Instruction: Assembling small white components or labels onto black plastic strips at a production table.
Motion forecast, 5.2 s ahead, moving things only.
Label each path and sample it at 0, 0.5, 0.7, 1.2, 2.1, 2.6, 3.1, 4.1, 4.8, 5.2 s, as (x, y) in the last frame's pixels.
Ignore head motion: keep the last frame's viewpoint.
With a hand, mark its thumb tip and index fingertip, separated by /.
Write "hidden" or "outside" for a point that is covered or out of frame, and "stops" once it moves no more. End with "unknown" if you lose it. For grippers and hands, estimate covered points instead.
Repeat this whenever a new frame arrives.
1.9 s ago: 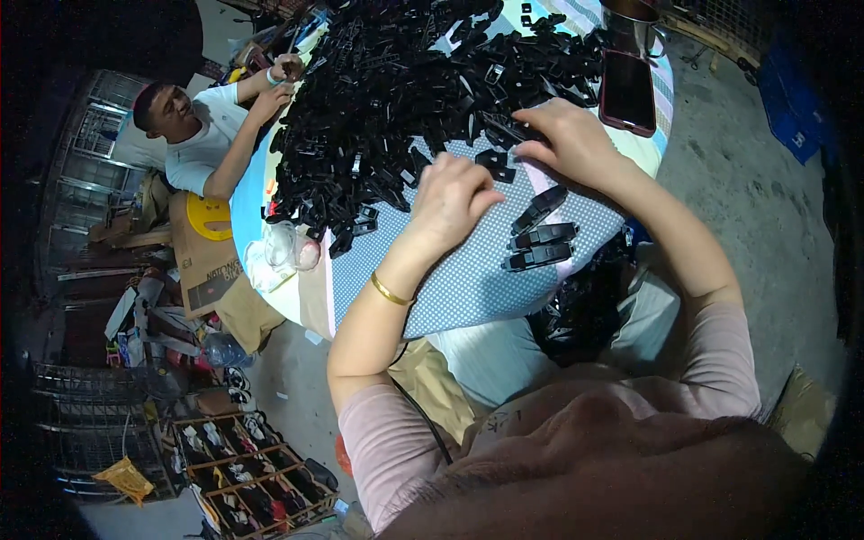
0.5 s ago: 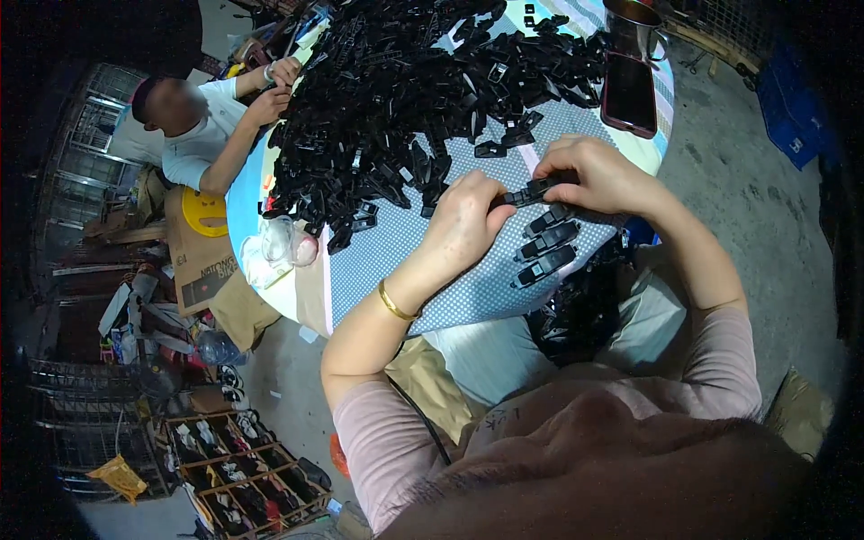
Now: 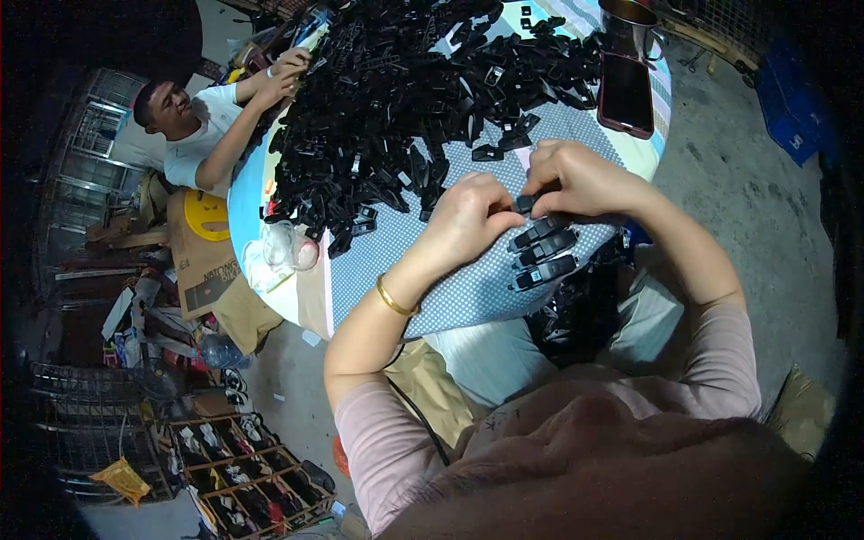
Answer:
black plastic buckle strip: (527, 204) (547, 247) (547, 247) (547, 247) (547, 247) (547, 247) (547, 247) (547, 247) (547, 247) hidden
black plastic buckle strip: hidden (427, 136) (428, 126) (498, 184) (515, 206) (545, 257) stops
black plastic buckle strip: hidden hidden hidden hidden hidden hidden hidden (514, 187) (516, 199) (548, 231)
small black plastic clip: hidden (526, 139) (546, 134) (530, 177) (540, 202) hidden hidden hidden hidden hidden
left hand: (516, 224)/(505, 211) (442, 145)/(421, 121) (437, 135)/(430, 118) (501, 186)/(495, 163) (509, 219)/(499, 203) (503, 177)/(488, 152) (450, 137)/(444, 126) (511, 203)/(503, 186) (514, 213)/(505, 200) (472, 142)/(458, 116)
right hand: (539, 214)/(533, 196) (534, 148)/(524, 130) (548, 142)/(539, 125) (539, 198)/(526, 178) (555, 212)/(552, 189) (532, 178)/(523, 159) (532, 158)/(533, 148) (540, 191)/(533, 171) (535, 204)/(530, 184) (517, 155)/(507, 128)

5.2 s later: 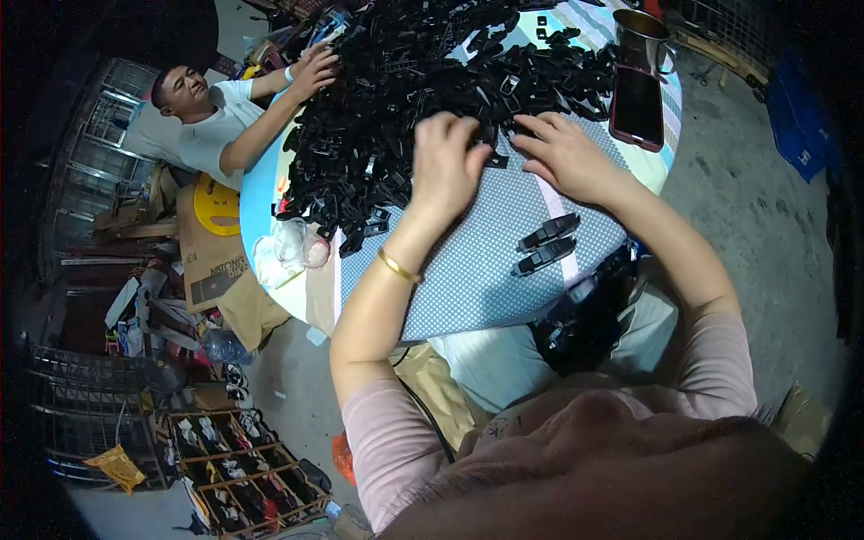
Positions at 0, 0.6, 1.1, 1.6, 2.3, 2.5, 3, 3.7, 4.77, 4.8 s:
black plastic buckle strip: hidden hidden hidden (552, 194) (534, 217) (537, 221) (537, 204) (546, 246) stops
small black plastic clip: hidden (538, 141) (555, 155) (548, 161) (549, 183) (550, 198) (553, 196) hidden hidden hidden
left hand: (482, 151)/(469, 124) (477, 111)/(455, 91) (459, 140)/(460, 124) (524, 223)/(536, 209) (532, 225)/(523, 206) (535, 232)/(530, 205) (521, 221)/(512, 209) (473, 162)/(478, 137) (528, 220)/(522, 203) (526, 219)/(519, 203)
right hand: (526, 164)/(516, 137) (545, 153)/(536, 138) (562, 162)/(552, 144) (553, 174)/(540, 153) (567, 191)/(557, 168) (566, 205)/(558, 186) (567, 206)/(561, 187) (520, 189)/(511, 167) (562, 208)/(554, 185) (563, 210)/(556, 186)

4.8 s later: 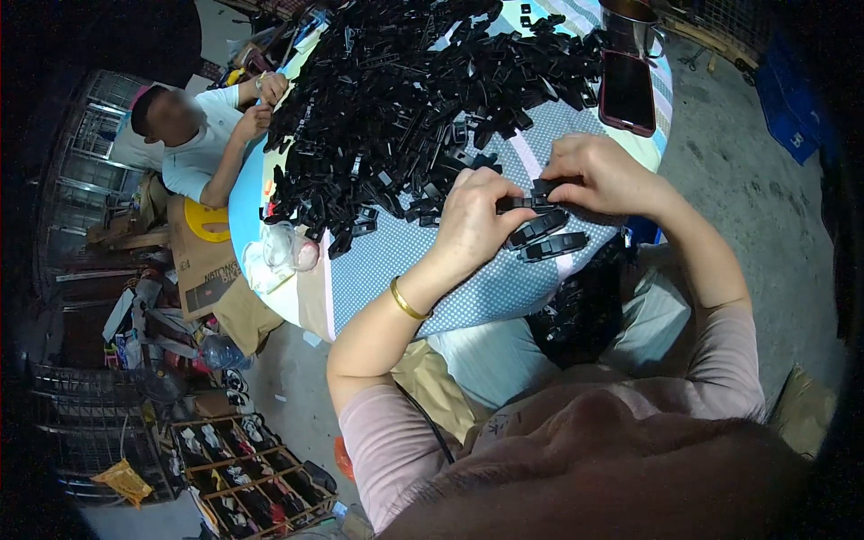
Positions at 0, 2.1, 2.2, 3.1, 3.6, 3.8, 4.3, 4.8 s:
black plastic buckle strip: (524, 204) (535, 231) stops
black plastic buckle strip: hidden (509, 191) (512, 188) (523, 185) (531, 215) stops
small black plastic clip: hidden (505, 158) (505, 158) (505, 158) (502, 158) (508, 162) (541, 154) (527, 182)
left hand: (518, 210)/(511, 194) (510, 202)/(504, 183) (507, 200)/(499, 184) (511, 199)/(503, 185) (434, 160)/(419, 150) (413, 162)/(401, 151) (508, 199)/(502, 183) (512, 199)/(498, 188)
right hand: (556, 200)/(548, 176) (540, 190)/(526, 167) (544, 188)/(531, 165) (539, 194)/(526, 171) (512, 169)/(497, 147) (512, 175)/(497, 154) (554, 168)/(546, 146) (537, 192)/(529, 172)

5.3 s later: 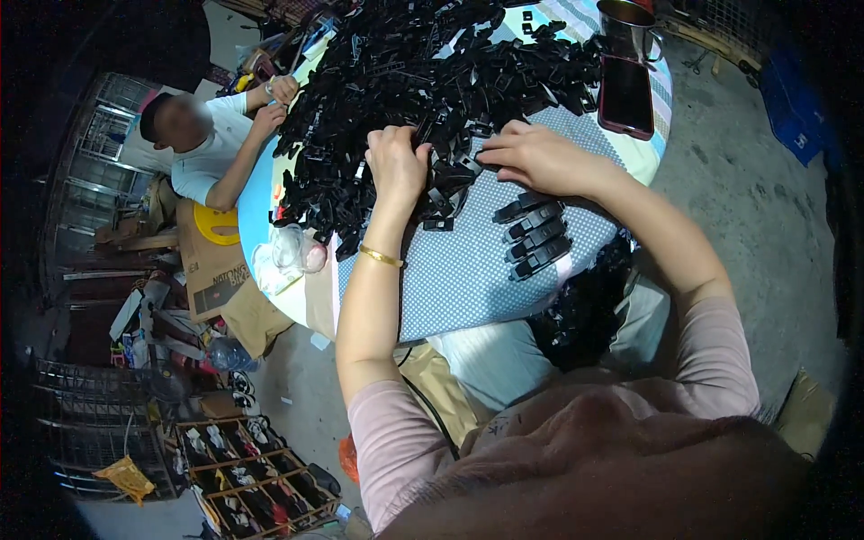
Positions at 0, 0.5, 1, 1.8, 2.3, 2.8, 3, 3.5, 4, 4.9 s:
black plastic buckle strip: (524, 207) (524, 207) (523, 227) (524, 246) stops
black plastic buckle strip: hidden (505, 183) (497, 177) (516, 194) (521, 181) (521, 181) (547, 224) (565, 241) stops
black plastic buckle strip: hidden hidden hidden hidden hidden (489, 161) (504, 178) (532, 197) (531, 203) (542, 227)
left hand: (425, 146)/(411, 127) (494, 174)/(501, 169) (504, 186)/(503, 164) (505, 208)/(495, 192) (475, 141)/(464, 120) (492, 189)/(491, 177) (515, 219)/(512, 196) (507, 204)/(515, 179) (519, 219)/(511, 202) (417, 181)/(400, 175)
right hand: (499, 176)/(483, 155) (541, 165)/(529, 143) (546, 219)/(531, 200) (544, 198)/(540, 179) (517, 139)/(509, 118) (544, 165)/(542, 158) (565, 204)/(556, 190) (557, 185)/(550, 171) (565, 204)/(557, 181) (517, 190)/(508, 167)

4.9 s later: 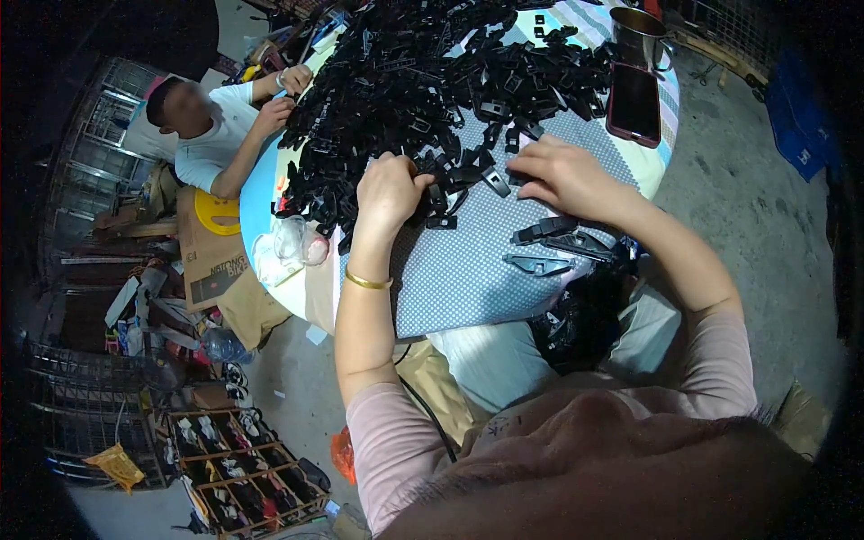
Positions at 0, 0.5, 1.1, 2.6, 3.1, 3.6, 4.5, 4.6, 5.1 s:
black plastic buckle strip: hidden hidden (532, 193) (547, 242) stops
black plastic buckle strip: hidden hidden hidden hidden (477, 154) (533, 203) (538, 228) stops
left hand: (423, 178)/(406, 172) (439, 167)/(427, 167) (524, 205)/(521, 187) (418, 151)/(391, 130) (467, 168)/(462, 146) (514, 211)/(518, 194) (487, 195)/(463, 175) (429, 176)/(394, 163) (420, 169)/(406, 140)
right hand: (523, 191)/(515, 168) (538, 185)/(522, 171) (555, 143)/(547, 130) (532, 176)/(524, 155) (554, 143)/(543, 126) (575, 193)/(560, 172) (555, 222)/(553, 202) (544, 197)/(541, 180) (558, 147)/(553, 139)

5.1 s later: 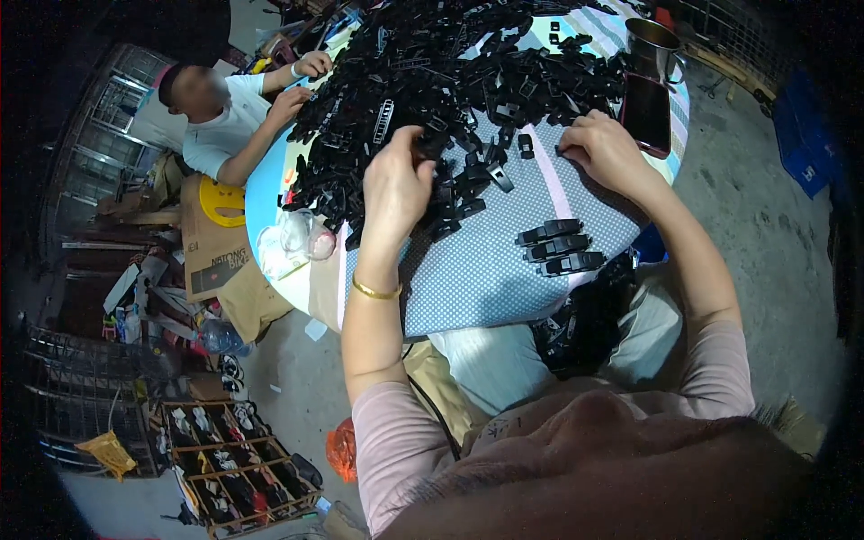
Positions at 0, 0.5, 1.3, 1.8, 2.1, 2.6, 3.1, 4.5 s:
black plastic buckle strip: (424, 146) (528, 199) (533, 214) hidden hidden hidden hidden hidden
black plastic buckle strip: hidden hidden hidden hidden hidden hidden (433, 183) (472, 205)
small black plastic clip: hidden hidden hidden hidden hidden (487, 115) (489, 139) (484, 179)
left hand: (432, 168)/(419, 139) (518, 215)/(511, 196) (466, 194)/(442, 165) (429, 220)/(429, 174) (470, 170)/(449, 126) (483, 188)/(474, 157) (479, 220)/(464, 189) (482, 228)/(461, 206)
right hand: (569, 154)/(565, 145) (548, 196)/(545, 185) (545, 249)/(523, 200) (591, 312)/(563, 273) (516, 248)/(499, 205) (488, 147)/(487, 132) (494, 156)/(485, 132) (487, 191)/(468, 165)

